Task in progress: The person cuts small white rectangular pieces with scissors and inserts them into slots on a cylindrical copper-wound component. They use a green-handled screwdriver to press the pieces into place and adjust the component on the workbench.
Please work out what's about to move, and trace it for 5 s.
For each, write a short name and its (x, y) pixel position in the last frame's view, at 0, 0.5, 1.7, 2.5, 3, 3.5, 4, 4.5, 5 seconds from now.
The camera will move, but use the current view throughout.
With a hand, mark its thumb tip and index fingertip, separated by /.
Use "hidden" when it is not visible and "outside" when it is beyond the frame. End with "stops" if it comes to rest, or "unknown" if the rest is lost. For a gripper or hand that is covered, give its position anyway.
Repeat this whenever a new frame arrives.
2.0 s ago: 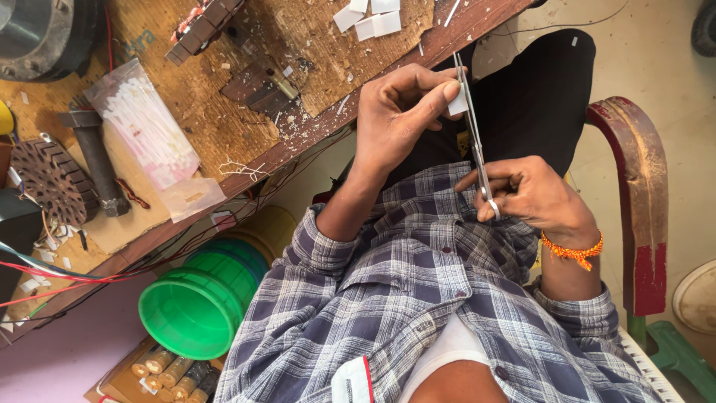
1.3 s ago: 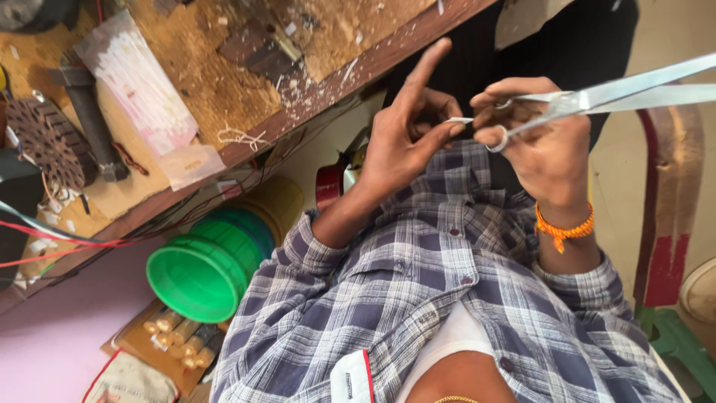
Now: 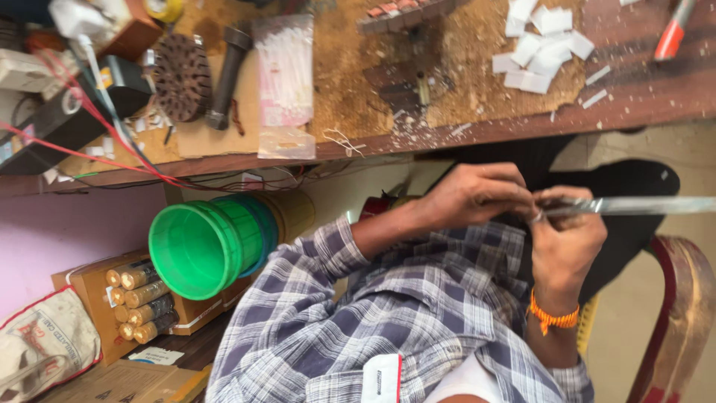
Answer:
steel scissors: (604, 206) (617, 193) (539, 216) (537, 219) (595, 214) (607, 207) (691, 241) (696, 256) (701, 239)
small white insulation piece: (536, 213) (543, 192) (536, 174) (532, 175) (540, 162) (553, 161) (551, 170) (557, 213) (575, 233)
left hand: (523, 212)/(536, 203) (539, 186)/(547, 178) (535, 164)/(537, 162) (530, 164)/(531, 165) (529, 152)/(531, 150) (541, 167)/(554, 145) (543, 177)/(541, 176) (552, 218)/(551, 218) (563, 230)/(576, 220)
right hand: (526, 201)/(546, 196) (532, 232)/(540, 202) (506, 290)/(496, 243) (506, 284)/(506, 261) (537, 261)/(536, 242) (529, 250)/(548, 205) (577, 236)/(604, 205) (571, 228)/(603, 222) (582, 238)/(607, 221)

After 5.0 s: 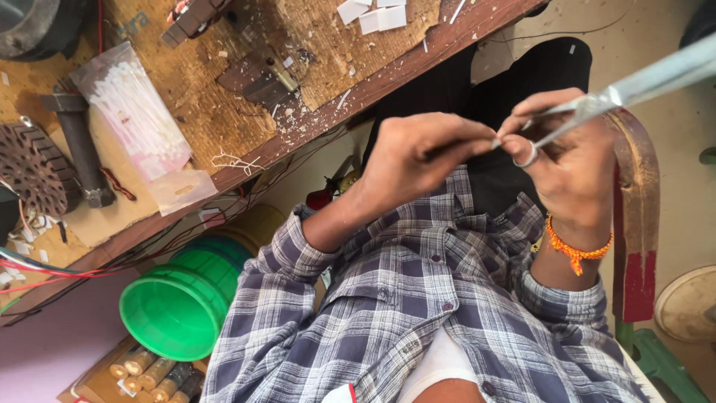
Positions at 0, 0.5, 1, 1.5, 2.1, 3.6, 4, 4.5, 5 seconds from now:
steel scissors: (595, 104) (457, 156) (463, 151) (647, 31) outside stops
small white insulation piece: (496, 142) (445, 94) (445, 93) (454, 158) (457, 142) (403, 72) (405, 71) (407, 71) (416, 68)
left hand: (481, 145)/(488, 129) (436, 93)/(441, 87) (437, 88)/(444, 84) (444, 151)/(447, 151) (447, 141)/(445, 136) (396, 90)/(388, 83) (386, 83)/(378, 77) (404, 79)/(401, 62) (401, 79)/(402, 63)
right hand: (504, 144)/(524, 114) (452, 223)/(437, 181) (463, 212)/(456, 192) (575, 107)/(579, 67) outside (415, 72)/(411, 54) (401, 66)/(399, 52) (420, 71)/(416, 60) (419, 66)/(420, 49)

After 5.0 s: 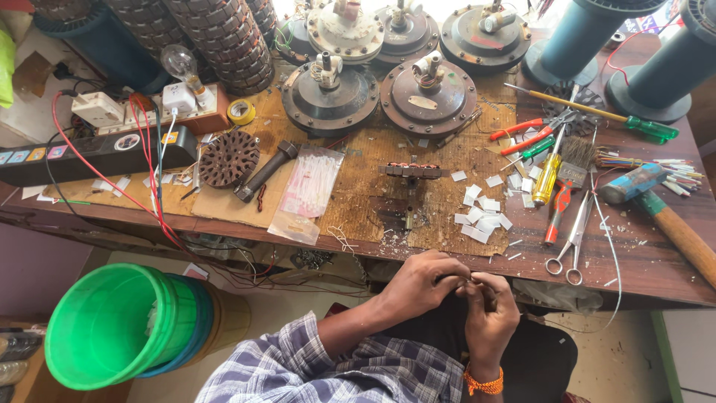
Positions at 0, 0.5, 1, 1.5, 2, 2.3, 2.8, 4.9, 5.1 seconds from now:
small white insulation piece: (470, 281) (464, 285) (458, 290) hidden hidden hidden (444, 310) hidden hidden
left hand: (460, 280)/(466, 272) (454, 289)/(460, 284) (453, 291)/(454, 285) (446, 285)/(445, 279) (446, 282)/(445, 277) (440, 285)/(438, 277) (434, 314)/(443, 304) outside outside/(404, 394)
right hand: (470, 282)/(475, 274) (460, 292)/(467, 289) (461, 296)/(467, 289) (456, 282)/(457, 276) (448, 284)/(454, 278) (440, 282)/(443, 276) (447, 308)/(451, 309) unknown

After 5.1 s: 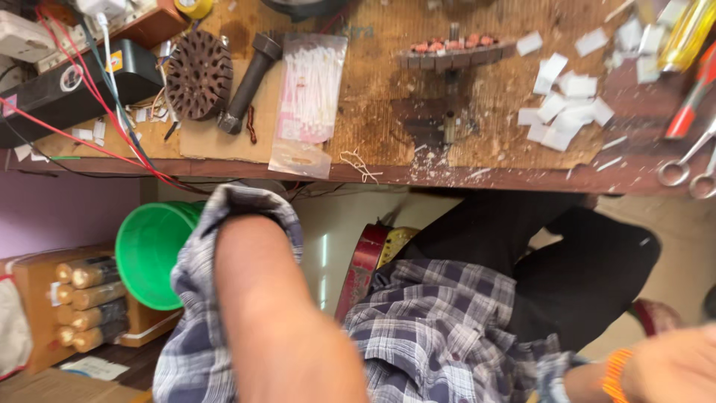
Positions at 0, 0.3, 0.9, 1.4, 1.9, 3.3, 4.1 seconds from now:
small white insulation piece: hidden (602, 266) (589, 257) (605, 233) (505, 144) (516, 146) (475, 165)
copper-wound stator with shaft: (456, 53) (456, 53) (504, 57) (521, 76) (489, 101) (512, 99) (465, 120)
left hand: outside (394, 129)/(402, 47) (472, 75)/(502, 33) (502, 95)/(506, 58) (478, 122)/(483, 83) (508, 114)/(534, 76) (456, 144)/(482, 52)

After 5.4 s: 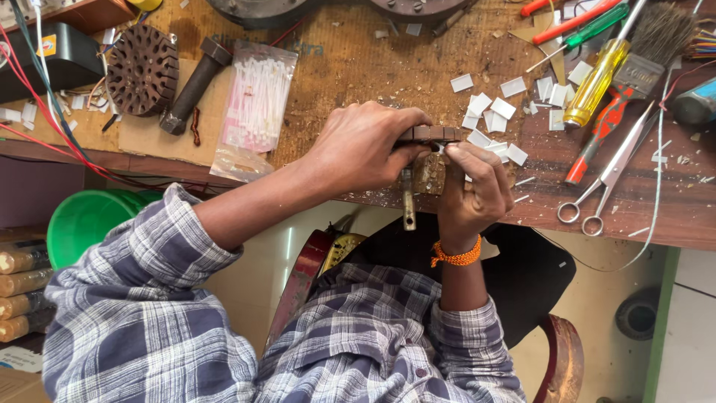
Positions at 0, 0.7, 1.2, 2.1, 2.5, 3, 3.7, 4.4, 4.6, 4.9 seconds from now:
small white insulation piece: (440, 147) (452, 148) (452, 145) (463, 155) hidden hidden hidden hidden hidden hidden
copper-wound stator with shaft: (425, 134) (436, 135) (442, 132) (471, 144) (475, 138) (471, 133) (468, 122) (480, 120) stops
left hand: (418, 154)/(422, 127) (426, 154)/(414, 138) (430, 152)/(418, 138) (451, 156)/(436, 144) (451, 152)/(441, 137) (459, 148)/(442, 134) (453, 147)/(437, 124) (465, 141)/(451, 122) (469, 139)/(457, 122) (465, 140)/(448, 125)
right hand: (445, 151)/(453, 151) (457, 147)/(466, 146) (458, 146)/(468, 146) (472, 154)/(469, 154) (478, 152)/(474, 148) (475, 142)/(464, 142) (479, 139)/(460, 129) (478, 130)/(474, 127) (488, 131)/(472, 126) (491, 134)/(473, 126)

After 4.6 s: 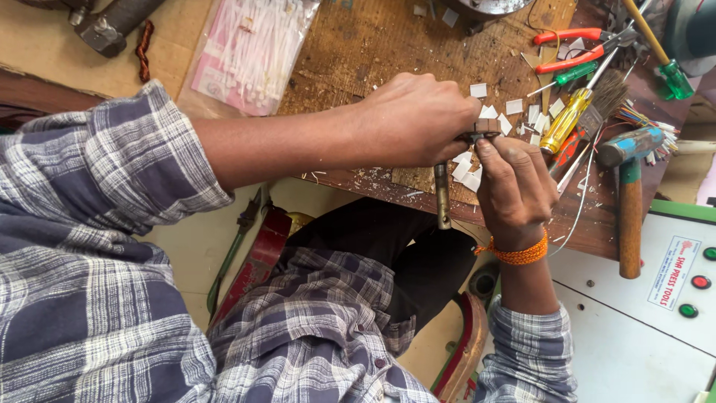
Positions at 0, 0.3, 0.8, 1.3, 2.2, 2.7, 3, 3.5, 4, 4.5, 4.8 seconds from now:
small white insulation piece: hidden hidden hidden hidden (407, 136) (404, 145) (400, 169) (384, 182) (415, 160) (413, 162) (410, 156)
copper-wound stator with shaft: (479, 130) (479, 130) (466, 118) (453, 123) (413, 128) (404, 134) (400, 155) (397, 169) (414, 148) (411, 150) (409, 144)
left hand: (466, 146)/(455, 127) (460, 146)/(444, 127) (454, 139)/(443, 120) (445, 145)/(440, 121) (408, 151)/(415, 78) (402, 166)/(404, 117) (385, 171)/(402, 126) (382, 179)/(403, 152) (408, 193)/(411, 135) (410, 174)/(406, 129) (402, 177)/(406, 128)
right hand: (490, 145)/(485, 138) (488, 147)/(483, 138) (480, 146)/(480, 131) (471, 152)/(471, 136) (410, 149)/(430, 103) (403, 153)/(415, 121) (412, 173)/(413, 138) (415, 190)/(423, 149) (419, 170)/(430, 128) (421, 176)/(431, 139) (409, 162)/(432, 131)

